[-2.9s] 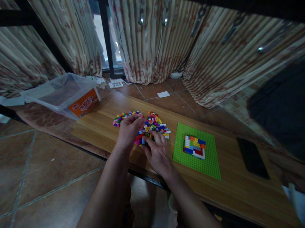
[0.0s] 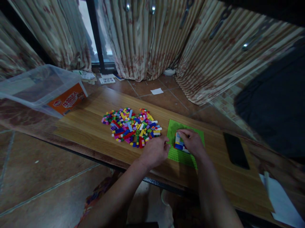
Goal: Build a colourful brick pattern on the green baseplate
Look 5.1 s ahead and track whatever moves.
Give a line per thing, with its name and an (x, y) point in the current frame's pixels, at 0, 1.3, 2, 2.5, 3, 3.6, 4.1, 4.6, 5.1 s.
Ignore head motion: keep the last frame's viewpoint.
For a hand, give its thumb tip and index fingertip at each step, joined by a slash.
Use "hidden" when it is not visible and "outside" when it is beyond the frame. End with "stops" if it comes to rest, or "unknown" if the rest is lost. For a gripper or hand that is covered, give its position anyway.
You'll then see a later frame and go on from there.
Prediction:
small pale blue brick: hidden hidden hidden hidden (168, 136) (192, 138) stops
left hand: (169, 145)/(170, 145) (144, 125)/(147, 126) (145, 125)/(148, 125) (146, 126)/(149, 126) stops
right hand: (179, 132)/(176, 133) (160, 139)/(156, 136) (153, 142)/(151, 140) (159, 139)/(153, 133) (170, 138)/(167, 137) (194, 137)/(193, 138) (191, 139)/(189, 140) (189, 142)/(190, 142) (190, 142)/(191, 142)

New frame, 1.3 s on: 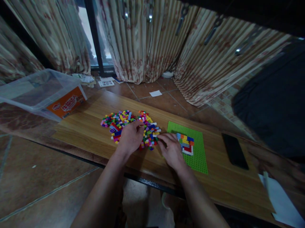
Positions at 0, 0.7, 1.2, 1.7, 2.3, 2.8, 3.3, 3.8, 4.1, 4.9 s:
small pale blue brick: hidden hidden hidden (167, 138) (192, 140) (188, 141) (189, 142) (190, 142) stops
right hand: (160, 141)/(155, 138) (152, 144)/(150, 143) (158, 141)/(153, 136) (169, 140)/(166, 139) (193, 139)/(192, 139) (190, 141)/(188, 142) (188, 144)/(189, 144) (190, 144)/(190, 143) (190, 144)/(189, 144) (191, 142)/(192, 140)

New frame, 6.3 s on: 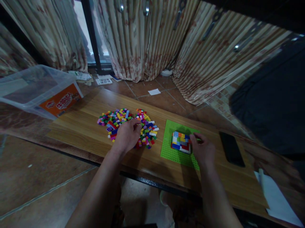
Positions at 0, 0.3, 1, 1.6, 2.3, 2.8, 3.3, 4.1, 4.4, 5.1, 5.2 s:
small pale blue brick: (190, 136) (173, 135) hidden hidden hidden hidden hidden hidden hidden hidden hidden
left hand: (140, 126)/(142, 126) (139, 126)/(141, 125) (115, 124)/(117, 123) (101, 130)/(104, 127) (114, 126)/(119, 126) (128, 132)/(126, 123) (130, 128)/(130, 122) (145, 128)/(145, 127) (144, 128)/(145, 127) (144, 127)/(146, 129) (144, 126)/(146, 126)
right hand: (191, 135)/(192, 135) (175, 137)/(172, 136) (161, 139)/(157, 138) (158, 141)/(154, 141) stops

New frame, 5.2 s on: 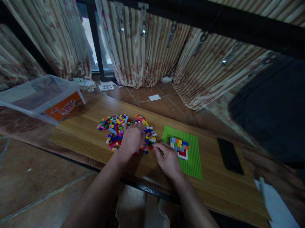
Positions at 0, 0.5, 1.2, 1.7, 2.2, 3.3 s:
left hand: (142, 132)/(144, 132) (133, 131)/(138, 130) (132, 131)/(135, 133) (131, 129)/(130, 136) (143, 140)/(145, 141) (149, 142)/(153, 143)
right hand: (155, 148)/(151, 148) (156, 147)/(152, 145) (146, 139)/(143, 136) (149, 140)/(147, 142) (153, 144)/(151, 145) (155, 144)/(151, 141)

